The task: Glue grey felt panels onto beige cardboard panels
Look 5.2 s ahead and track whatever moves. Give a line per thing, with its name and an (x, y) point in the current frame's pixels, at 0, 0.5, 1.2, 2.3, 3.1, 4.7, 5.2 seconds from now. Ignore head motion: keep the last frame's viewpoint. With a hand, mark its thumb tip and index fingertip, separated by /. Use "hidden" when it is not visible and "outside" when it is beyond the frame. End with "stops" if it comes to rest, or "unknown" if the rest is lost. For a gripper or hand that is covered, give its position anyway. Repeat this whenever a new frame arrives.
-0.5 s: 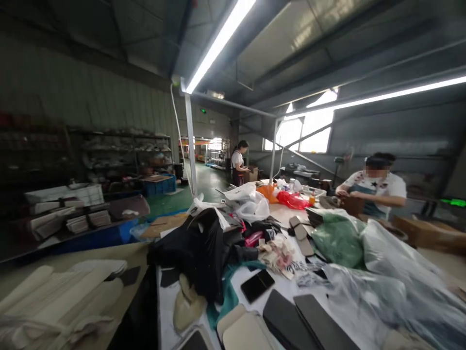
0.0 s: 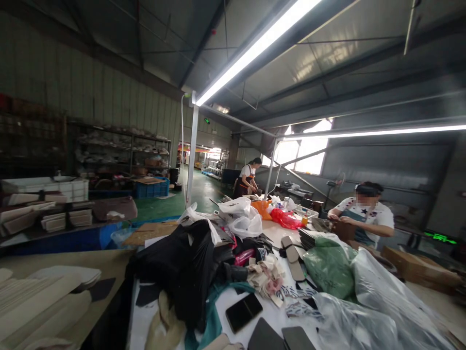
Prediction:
grey felt panel: (299, 340) (299, 340) (299, 340) (299, 340) (299, 340) outside outside

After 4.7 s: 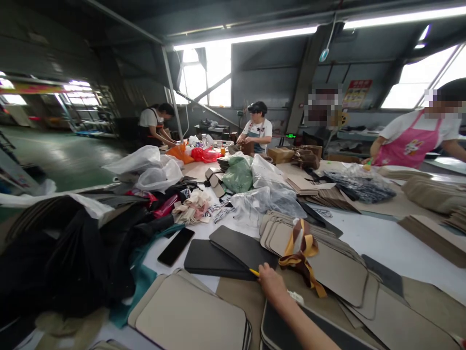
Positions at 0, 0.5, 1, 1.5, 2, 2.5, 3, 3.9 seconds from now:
yellow glue brush: (271, 281) (277, 274) outside hidden outside outside outside outside
grey felt panel: (242, 249) (244, 252) outside outside outside outside outside outside
right hand: (263, 281)/(259, 275) (269, 268)/(262, 273) outside outside outside outside outside outside

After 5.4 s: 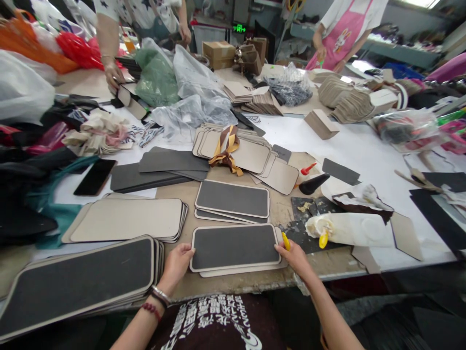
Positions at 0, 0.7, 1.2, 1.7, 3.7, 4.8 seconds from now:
yellow glue brush: (286, 242) (284, 242) (289, 241) (204, 228) (217, 234) (249, 268)
beige cardboard panel: (235, 247) (235, 248) (237, 252) (97, 278) (84, 282) (84, 282)
grey felt panel: (235, 247) (235, 246) (242, 248) (137, 264) (85, 281) (85, 281)
beige cardboard panel: (244, 270) (244, 270) (244, 270) (244, 270) (244, 270) (243, 251)
left hand: (197, 248)/(195, 250) (197, 249)/(195, 251) (197, 251)/(194, 252) (10, 304)/(13, 307) (80, 280)/(84, 268) (204, 273)/(211, 264)
right hand: (277, 245)/(280, 250) (277, 247)/(280, 251) (279, 247)/(283, 252) (191, 242)/(203, 241) (212, 225)/(212, 232) (249, 270)/(243, 268)

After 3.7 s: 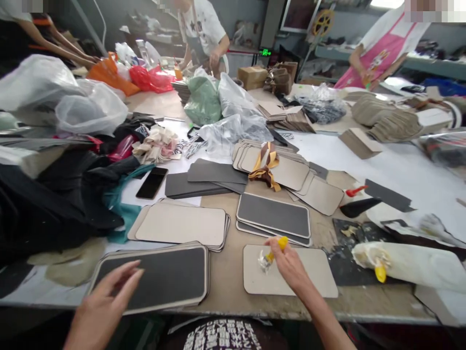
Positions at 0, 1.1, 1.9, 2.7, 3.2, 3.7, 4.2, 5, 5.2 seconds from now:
yellow glue brush: (274, 252) (304, 293) (394, 272) (430, 299) (286, 262) (325, 263) (357, 291) (290, 292) (279, 286)
beige cardboard panel: (290, 271) (301, 275) (304, 278) (299, 273) (294, 270) (296, 270) (299, 270) (291, 268) (290, 267)
left hand: (157, 279)/(156, 267) (249, 290)/(255, 281) (252, 292)/(257, 280) (250, 295)/(256, 285) (251, 288)/(256, 284) (248, 287)/(257, 285) (250, 287)/(258, 285) (249, 289)/(251, 291) (249, 291)/(249, 293)
right hand: (271, 242)/(265, 248) (306, 295)/(297, 292) (411, 258)/(399, 259) (400, 285)/(399, 284) (286, 259)/(284, 259) (324, 260)/(319, 260) (350, 288)/(345, 285) (283, 288)/(280, 287) (284, 285)/(281, 284)

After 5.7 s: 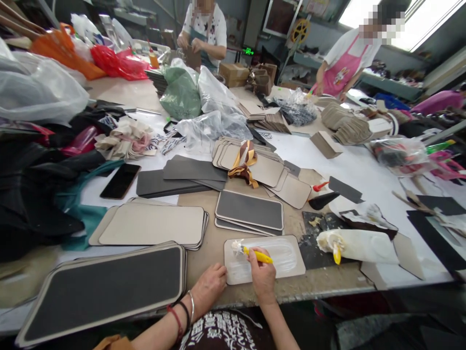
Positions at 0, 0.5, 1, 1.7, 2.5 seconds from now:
yellow glue brush: (253, 253) (297, 258) (315, 275) (296, 261) (251, 262)
right hand: (252, 251)/(251, 251) (297, 255)/(293, 256) (317, 271)/(312, 269) (292, 261)/(288, 257) (254, 260)/(252, 261)

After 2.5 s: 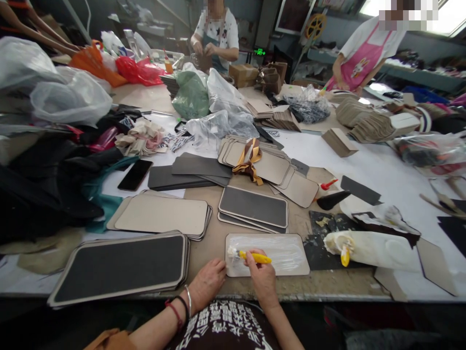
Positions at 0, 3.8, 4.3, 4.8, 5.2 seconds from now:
yellow glue brush: (250, 256) hidden (341, 287) (383, 320) (315, 263)
beige cardboard panel: (267, 255) hidden (284, 243) stops
grey felt panel: (202, 166) (248, 187) (275, 285) (282, 290) (268, 260)
left hand: (224, 279)/(227, 279) (218, 208)/(225, 208) (242, 295)/(250, 253) (232, 275)/(231, 279) (234, 251)/(227, 259)

